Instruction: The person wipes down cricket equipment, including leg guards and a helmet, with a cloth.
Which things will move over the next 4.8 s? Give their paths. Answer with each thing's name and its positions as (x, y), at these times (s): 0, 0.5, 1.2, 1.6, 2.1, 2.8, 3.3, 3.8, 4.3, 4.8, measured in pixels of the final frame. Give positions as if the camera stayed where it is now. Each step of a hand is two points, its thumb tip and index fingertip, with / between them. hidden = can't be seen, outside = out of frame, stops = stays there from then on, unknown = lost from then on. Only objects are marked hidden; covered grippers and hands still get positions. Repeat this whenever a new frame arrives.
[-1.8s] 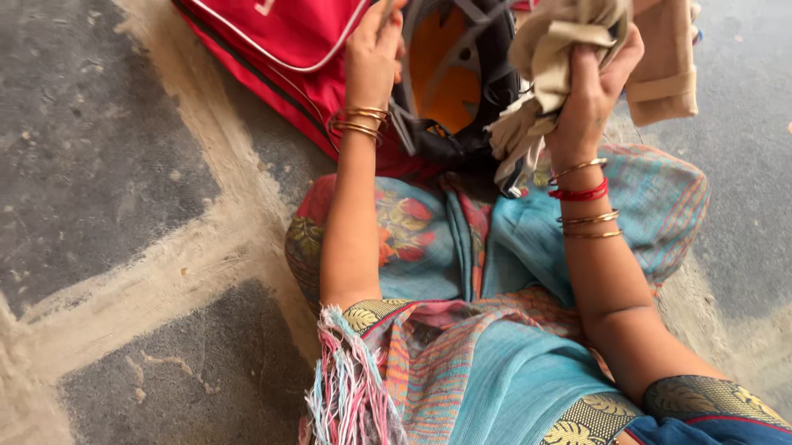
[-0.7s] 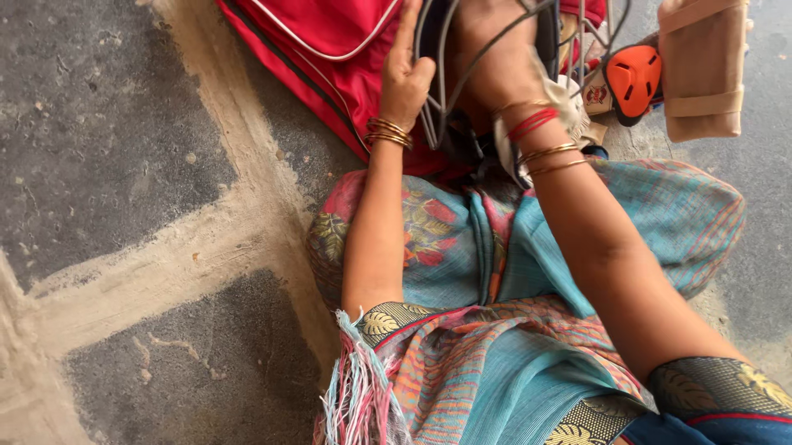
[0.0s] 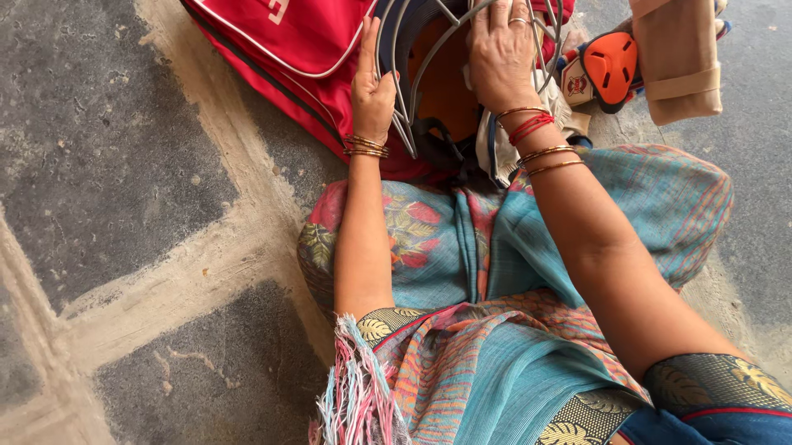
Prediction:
navy cricket helmet with metal grille: (460, 72) (462, 76) (463, 81) (463, 85) (466, 76) (475, 96) (465, 98) (462, 93) (476, 83) (470, 84)
beige cloth: (514, 99) (505, 100) (493, 101) (501, 115) (501, 123) (517, 117) (507, 128) (486, 107) (516, 123) (520, 123)
left hand: (390, 80)/(368, 18) (387, 60)/(369, 24) (396, 63)/(373, 25) (403, 64)/(379, 23) (387, 59)/(379, 26) (405, 67)/(404, 83) (391, 73)/(389, 90) (392, 67)/(392, 50) (424, 72)/(419, 41) (406, 66)/(399, 36)
right hand: (481, 49)/outside (471, 49)/(478, 6) (412, 96)/(400, 67) (464, 56)/(461, 24) (418, 123)/(395, 80) (455, 55)/(445, 67) (420, 125)/(421, 111) (471, 81)/(474, 70) (437, 90)/(436, 56) (452, 113)/(444, 102)

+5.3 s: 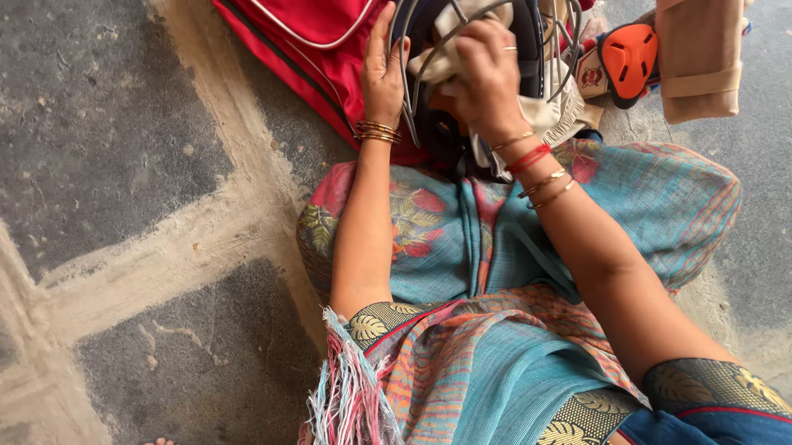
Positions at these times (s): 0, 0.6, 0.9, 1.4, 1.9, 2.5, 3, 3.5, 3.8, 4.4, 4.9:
navy cricket helmet with metal grille: (470, 68) (456, 69) (459, 68) (473, 67) (471, 66) (471, 72) (471, 73) (459, 69) (462, 72) (462, 81) (482, 94)
beige cloth: (495, 87) (493, 82) (488, 73) (512, 116) (516, 113) (497, 127) (510, 109) (506, 107) (504, 106) (492, 107) (520, 134)
left hand: (401, 42)/(387, 7) (395, 47)/(383, 14) (393, 47)/(383, 12) (411, 62)/(407, 18) (404, 61)/(399, 19) (404, 58)/(402, 21) (401, 48)/(389, 15) (394, 45)/(384, 13) (391, 48)/(382, 15) (394, 44)/(391, 40) (412, 57)/(408, 47)
right hand: (454, 80)/(453, 52) (477, 30)/outside (468, 59)/(468, 20) (430, 81)/(432, 44) (450, 84)/(454, 68) (460, 117)/(463, 117) (431, 59)/(427, 39) unknown

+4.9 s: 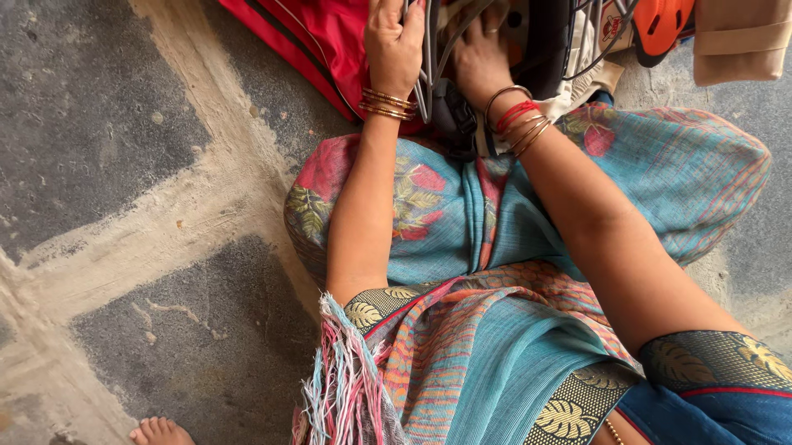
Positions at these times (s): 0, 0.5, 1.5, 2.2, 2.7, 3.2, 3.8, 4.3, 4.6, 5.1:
navy cricket helmet with metal grille: (495, 47) (491, 38) (486, 39) (489, 11) (478, 18) (482, 24) (487, 2) (470, 5) (470, 8) (489, 4)
beige cloth: (532, 93) (520, 90) (537, 108) (494, 42) (519, 29) (469, 8) (509, 99) (549, 15) (548, 43) (512, 48)
left hand: (417, 1)/outside outside outside outside outside outside outside outside outside outside
right hand: (462, 57)/(447, 18) (467, 73)/(465, 57) (455, 131)/(454, 113) (430, 9)/outside outside outside (431, 113)/(441, 66) outside (573, 13)/outside outside

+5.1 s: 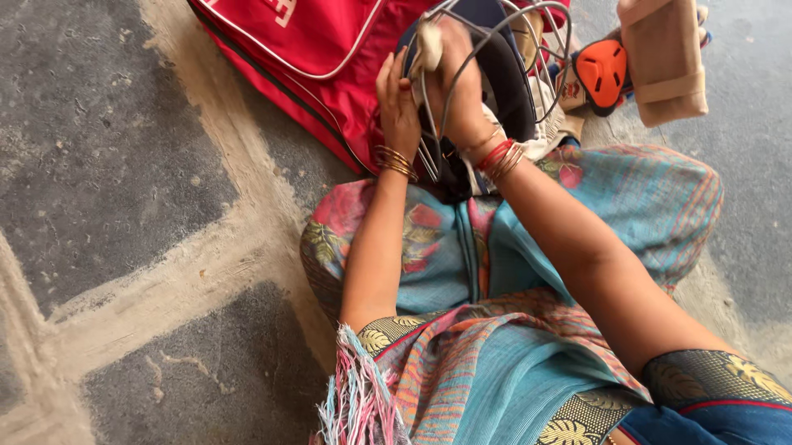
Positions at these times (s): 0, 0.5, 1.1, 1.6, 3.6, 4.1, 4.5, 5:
navy cricket helmet with metal grille: (468, 87) (458, 98) (461, 91) (427, 110) hidden (469, 106) (456, 118) (461, 108)
beige cloth: (489, 117) (489, 124) (491, 154) (510, 140) (495, 96) (507, 148) (506, 114) (528, 98)
left hand: (402, 80)/(399, 49) (407, 82)/(397, 54) (386, 69)/(385, 56) (488, 89)/(465, 58) unknown
right hand: (427, 55)/(428, 26) (473, 55)/(464, 29) (483, 143)/(466, 126) (530, 117)/(529, 78) (509, 93)/(504, 74) (459, 172)/(450, 162) (495, 93)/(482, 79) (539, 72)/(531, 49)

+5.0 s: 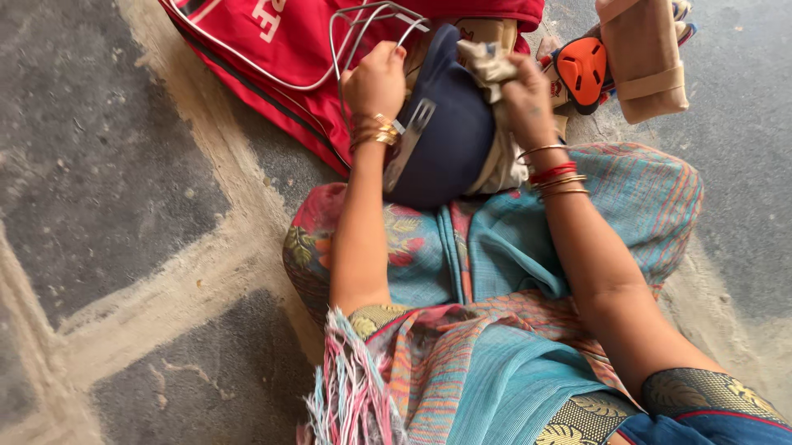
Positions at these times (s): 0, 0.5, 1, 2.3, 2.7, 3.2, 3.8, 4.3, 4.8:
navy cricket helmet with metal grille: (439, 117) (436, 124) (425, 131) (419, 126) (413, 127) (398, 122) (394, 126) (393, 119) (398, 103)
beige cloth: (501, 105) (481, 97) (456, 86) (464, 99) (488, 116) (461, 138) (485, 125) (451, 107) (431, 127)
left hand: (399, 50)/(396, 56) (361, 69)/(372, 86) (360, 87)/(356, 82) (369, 81)/(360, 54) (351, 81)/(336, 67) (333, 92)/(322, 84) (396, 100)/(394, 84) (467, 144)/(450, 111) (353, 81)/(320, 60)

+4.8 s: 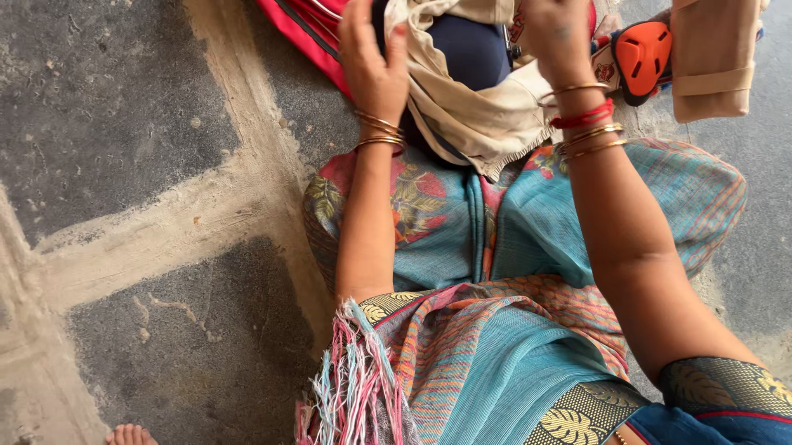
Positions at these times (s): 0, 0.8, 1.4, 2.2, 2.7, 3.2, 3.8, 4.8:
navy cricket helmet with metal grille: (445, 59) (448, 63) (466, 70) (467, 75) (454, 60) (457, 47) (484, 80) (476, 69)
beige cloth: (476, 93) (470, 88) (491, 91) (491, 91) (490, 78) (490, 73) (504, 62) (490, 78)
left hand: (399, 25)/outside (363, 7)/(373, 0) (406, 21)/(411, 4) (420, 35)/(408, 17) (378, 21)/(381, 28) (384, 42)/(381, 42) (436, 42)/(430, 37) (422, 28)/(409, 12)

